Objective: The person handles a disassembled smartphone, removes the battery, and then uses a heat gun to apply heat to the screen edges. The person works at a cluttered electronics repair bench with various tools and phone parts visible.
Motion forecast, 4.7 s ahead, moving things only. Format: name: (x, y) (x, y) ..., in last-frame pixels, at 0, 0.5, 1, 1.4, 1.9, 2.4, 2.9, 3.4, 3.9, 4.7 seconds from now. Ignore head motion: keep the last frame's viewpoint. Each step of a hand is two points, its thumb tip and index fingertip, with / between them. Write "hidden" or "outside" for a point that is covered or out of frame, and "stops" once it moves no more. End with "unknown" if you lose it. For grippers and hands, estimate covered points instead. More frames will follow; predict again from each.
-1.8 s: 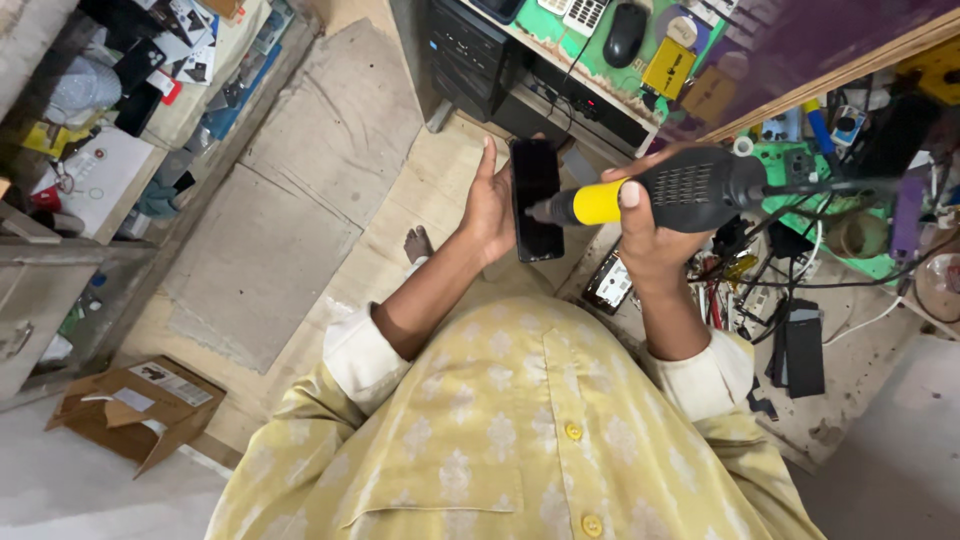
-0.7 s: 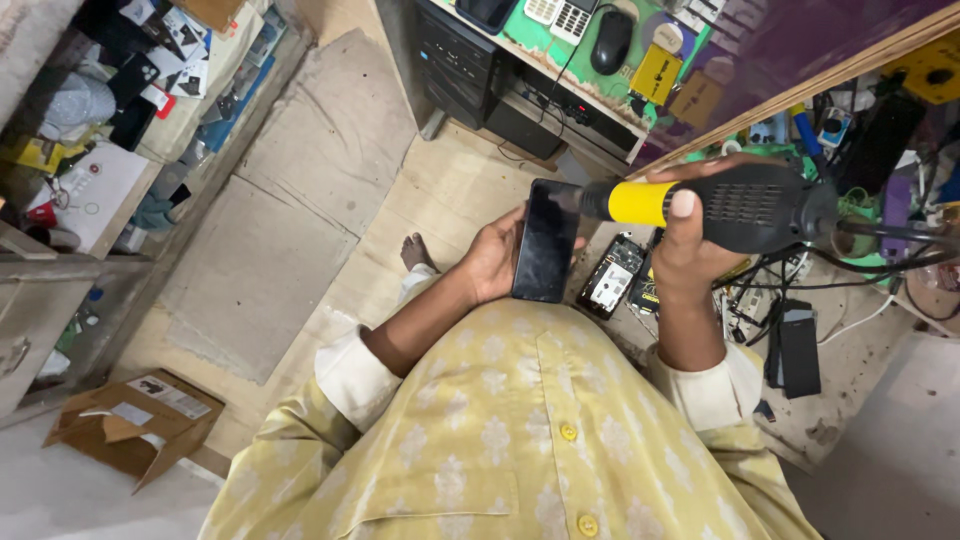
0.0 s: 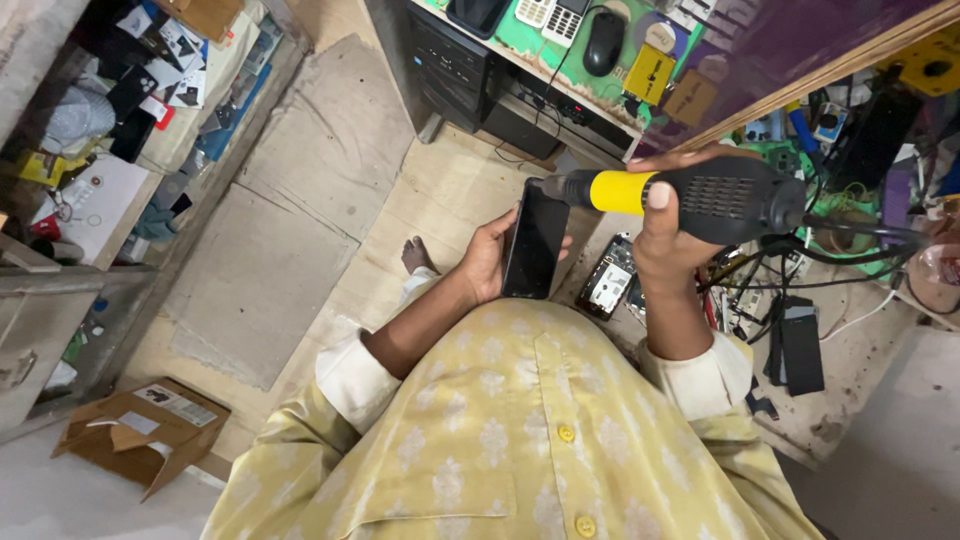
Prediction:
black and yellow heat gun: (667, 195) (674, 189) (678, 188) (676, 191) (672, 186) (682, 183) (676, 191) (669, 210) (654, 216) (642, 222)
black smartphone screen: (535, 240) (532, 237) (529, 236) (529, 234) (531, 226) (537, 206) (535, 191) (529, 183) stops
left hand: (515, 201)/(556, 211) (510, 199)/(551, 211) (506, 200)/(546, 212) (504, 198)/(546, 212) (507, 192)/(543, 199) (511, 171)/(550, 180) (509, 157)/(546, 164) (502, 152)/(540, 156) (502, 149)/(538, 154) (505, 146)/(546, 148)
right hand: (662, 184)/(706, 158) (668, 170)/(705, 150) (673, 168)/(706, 152) (670, 172)/(702, 154) (671, 166)/(702, 151) (678, 163)/(715, 147) (667, 177)/(707, 151) (660, 193)/(696, 170) (644, 204)/(678, 177) (626, 209)/(663, 183)

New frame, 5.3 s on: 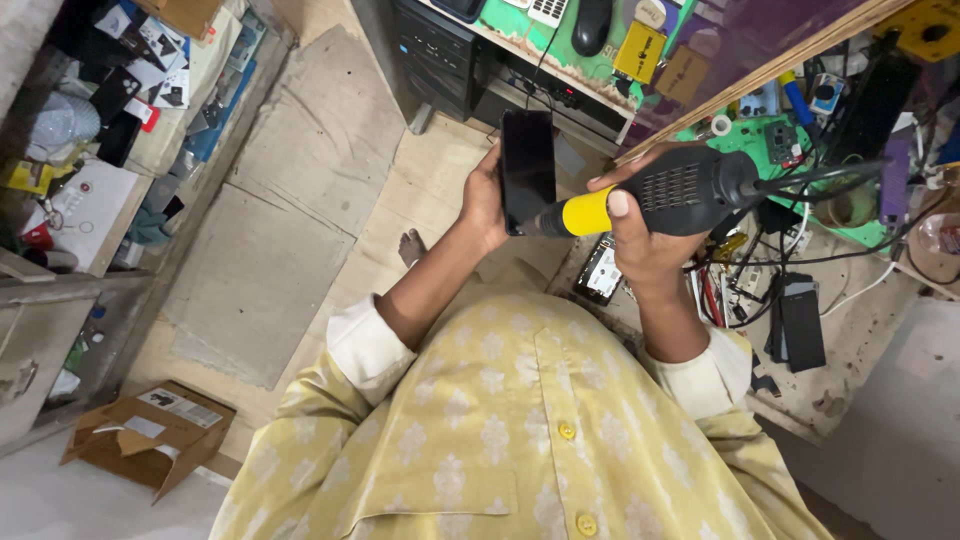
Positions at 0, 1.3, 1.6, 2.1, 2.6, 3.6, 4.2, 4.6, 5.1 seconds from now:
black and yellow heat gun: (633, 202) (694, 189) (712, 213) (734, 259) (782, 274) (795, 302) (856, 382) (811, 360) (747, 307)
black smartphone screen: (528, 172) (554, 197) (560, 208) (568, 217) (575, 216) (575, 249) (585, 251) (588, 253) (600, 258)
left hand: (500, 142)/(541, 136) (492, 142)/(568, 159) (505, 152)/(570, 170) (517, 158)/(578, 175) (523, 156)/(583, 171) (553, 200)/(579, 212) (574, 210)/(581, 212) (564, 218)/(572, 211) (568, 232)/(571, 218)
right hand: (618, 190)/(656, 159) (684, 173)/(727, 144) (703, 200)/(739, 180) (738, 250)/(771, 220) (789, 266)/(819, 229) (828, 310)/(844, 267) (889, 393)/(868, 366) (834, 354)/(846, 339) (749, 290)/(779, 290)

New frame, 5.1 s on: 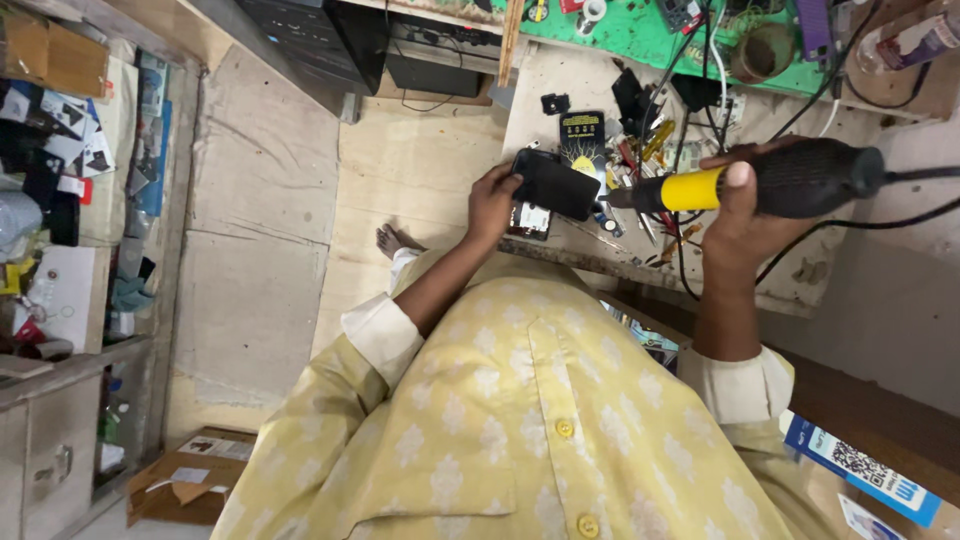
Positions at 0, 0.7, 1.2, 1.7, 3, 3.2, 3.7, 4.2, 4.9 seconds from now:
black and yellow heat gun: (742, 186) (598, 161) (592, 147) (589, 139) (645, 134) (640, 117) (609, 84) (607, 91) (596, 102)
left hand: (523, 168)/(523, 152) (484, 178)/(494, 165) (502, 217)/(506, 209) (514, 215)/(520, 218) (523, 233)/(528, 237) (523, 225)/(532, 229) (508, 218)/(510, 226) (443, 240)/(444, 240) (446, 232)/(447, 233)
right hand: (740, 164)/(777, 153) (580, 152)/(603, 135) (573, 139)/(595, 124) (569, 129)/(590, 115) (645, 127)/(679, 93) (646, 110)/(677, 83) (617, 63)/(639, 55) (612, 73)/(650, 55) (590, 80)/(630, 58)

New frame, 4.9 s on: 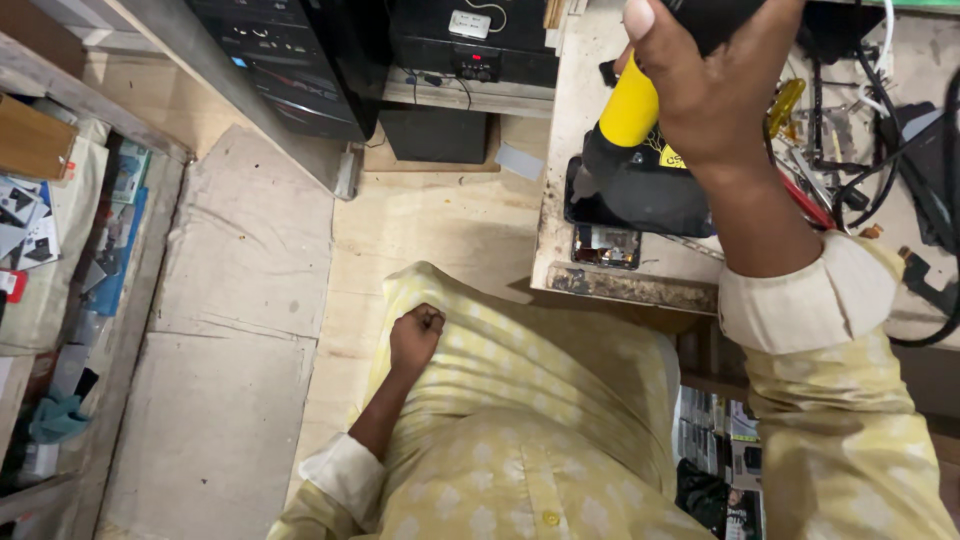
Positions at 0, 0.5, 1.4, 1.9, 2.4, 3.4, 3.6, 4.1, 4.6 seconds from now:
black and yellow heat gun: (657, 63) (650, 85) (660, 86) (679, 88) (703, 88) (706, 92) (689, 99) (721, 108) (747, 125)
left hand: (443, 311)/(445, 313) (445, 311)/(447, 311) (444, 310)/(446, 312) (442, 310)/(445, 311) (532, 244)/(500, 172) (555, 234)/(555, 152) (555, 235)/(554, 151) (553, 235)/(555, 149) (547, 238)/(554, 150)
right hand: (647, 24)/outside (638, 49)/outside (653, 45)/outside (668, 54)/outside (702, 43)/outside (695, 59)/(779, 6) (691, 54)/(768, 9) (705, 64)/(779, 0) (730, 81)/(798, 37)

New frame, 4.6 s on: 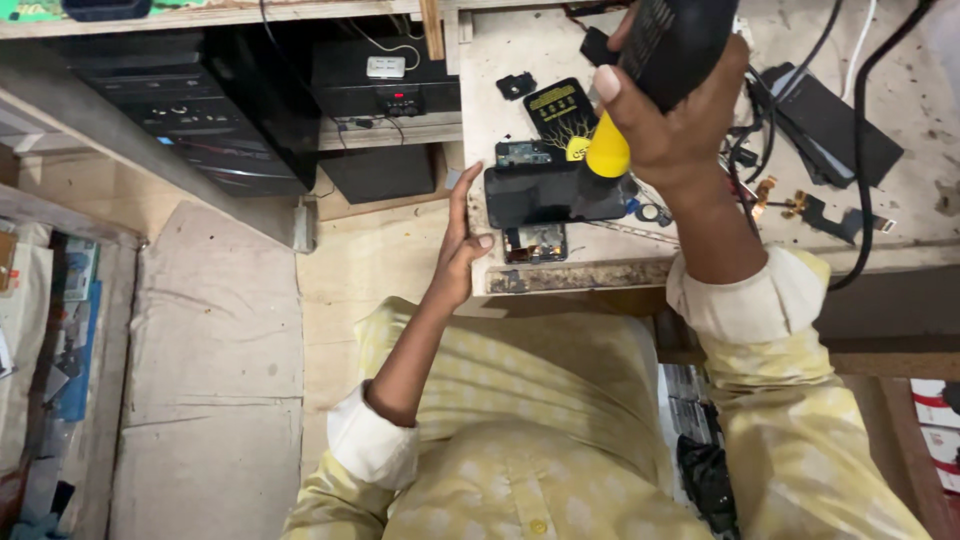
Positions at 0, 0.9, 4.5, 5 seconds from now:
black and yellow heat gun: (626, 110) (692, 101) hidden hidden
right hand: (600, 75)/(646, 28) (678, 62)/(755, 27) unknown

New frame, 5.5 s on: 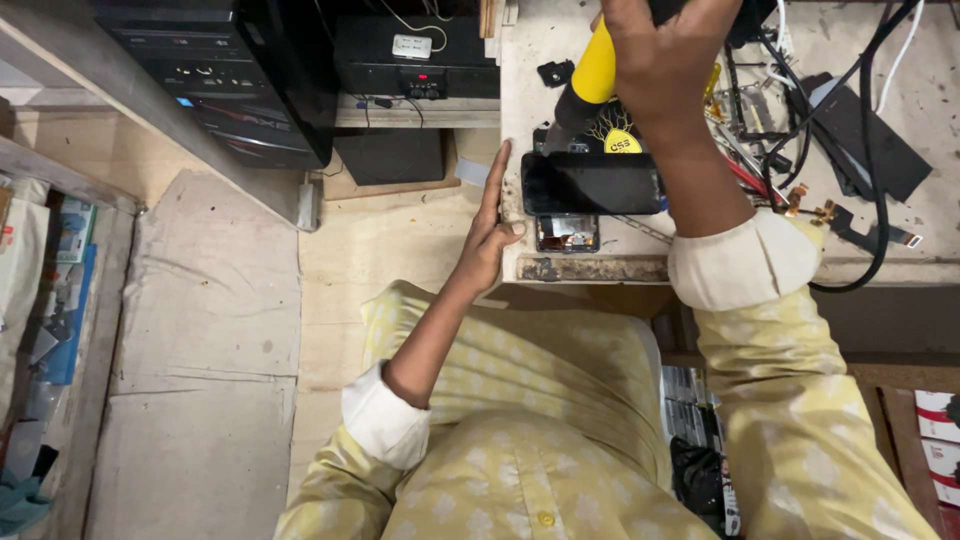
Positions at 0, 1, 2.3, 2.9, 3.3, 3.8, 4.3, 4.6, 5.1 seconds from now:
black and yellow heat gun: hidden (593, 43) (588, 71) (601, 73) (612, 66) (628, 57) (643, 54) (650, 49) (665, 28)
left hand: (521, 230)/(505, 143) (524, 229)/(506, 144) (522, 231)/(504, 142) (519, 228)/(501, 136) (515, 223)/(497, 133) (512, 216)/(494, 127) (509, 213)/(492, 125) (507, 210)/(487, 122) (498, 200)/(478, 113)

